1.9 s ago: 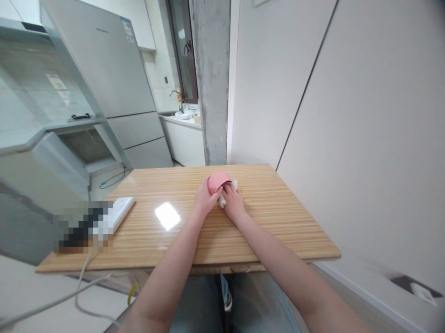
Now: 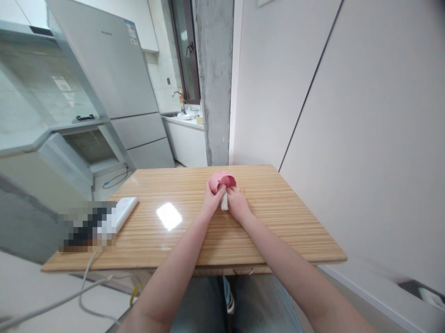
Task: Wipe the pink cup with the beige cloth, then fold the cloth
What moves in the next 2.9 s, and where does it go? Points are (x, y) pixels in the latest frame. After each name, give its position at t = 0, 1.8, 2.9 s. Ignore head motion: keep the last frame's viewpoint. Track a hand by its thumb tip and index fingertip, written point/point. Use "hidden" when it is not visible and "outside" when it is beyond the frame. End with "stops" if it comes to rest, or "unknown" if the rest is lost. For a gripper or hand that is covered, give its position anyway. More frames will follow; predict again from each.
pink cup: (222, 182) (216, 186) (216, 188)
beige cloth: (225, 199) (228, 190) (227, 185)
left hand: (223, 185)/(213, 178) (213, 183)/(210, 186) (211, 181)/(211, 180)
right hand: (223, 197)/(219, 193) (227, 194)/(225, 185) (224, 193)/(226, 178)

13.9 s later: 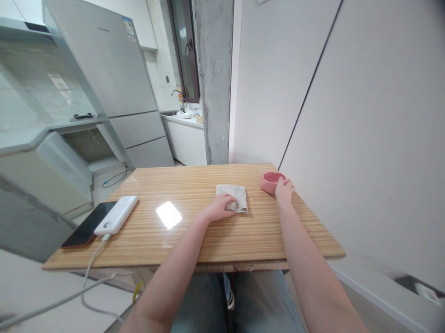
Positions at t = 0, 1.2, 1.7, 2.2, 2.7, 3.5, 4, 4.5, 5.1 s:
pink cup: (273, 183) (272, 182) (272, 182) (272, 182) (272, 182) (272, 182) (272, 182) (272, 182) (265, 179)
beige cloth: (232, 198) (220, 201) (220, 195) (218, 194) (226, 199) (289, 213) (296, 213) stops
left hand: (235, 213)/(239, 204) (197, 180)/(192, 179) (192, 194)/(187, 189) unknown
right hand: (281, 177)/(285, 178) (235, 204)/(235, 197) (248, 191)/(250, 182) (234, 199)/(237, 189) (244, 190)/(240, 182) (283, 209)/(283, 206) (221, 195)/(217, 193) (223, 196)/(219, 192) (256, 182)/(257, 182)

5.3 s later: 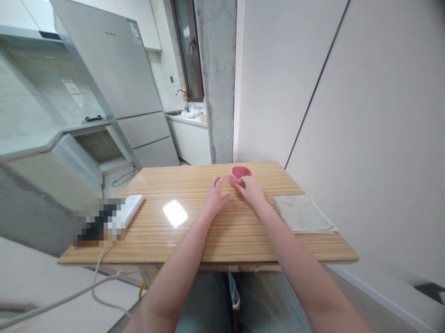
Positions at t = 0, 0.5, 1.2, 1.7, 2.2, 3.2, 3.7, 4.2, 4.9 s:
pink cup: (241, 177) (183, 178) (156, 190) stops
beige cloth: (303, 215) (303, 215) (303, 215) (305, 215) (212, 210) (153, 221) stops
left hand: (226, 194)/(226, 179) (191, 189)/(186, 187) (167, 195)/(160, 192) (187, 194)/(187, 188) (199, 211)/(193, 193) (217, 194)/(216, 192) (232, 195)/(236, 191) (233, 195)/(237, 193) (170, 192)/(166, 191)
right hand: (238, 185)/(239, 185) (230, 192)/(226, 183) (234, 192)/(231, 191) (277, 209)/(278, 203) (231, 194)/(231, 185) (238, 189)/(233, 185) (231, 191)/(228, 191) (231, 191)/(229, 192) (237, 186)/(235, 187)

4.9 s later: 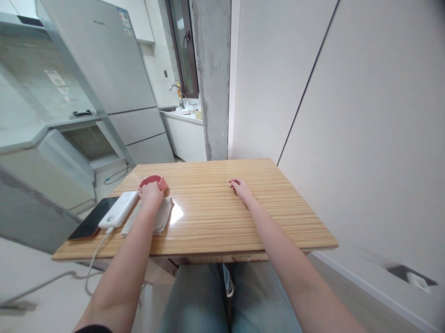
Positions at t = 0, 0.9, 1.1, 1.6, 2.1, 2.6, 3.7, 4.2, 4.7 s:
pink cup: (154, 186) (225, 184) (225, 186) (226, 185) (225, 185) (225, 186) (210, 177) stops
beige cloth: (151, 216) (151, 216) (151, 216) (165, 210) (230, 188) (247, 173) (221, 183) (219, 189) (220, 189)
left hand: (165, 188)/(161, 187) (225, 192)/(226, 184) (171, 196)/(178, 189) (156, 207)/(149, 209) (223, 173)/(221, 171) (216, 179)/(214, 177) (212, 181)/(206, 175) (213, 180)/(201, 172) (214, 181)/(204, 176)

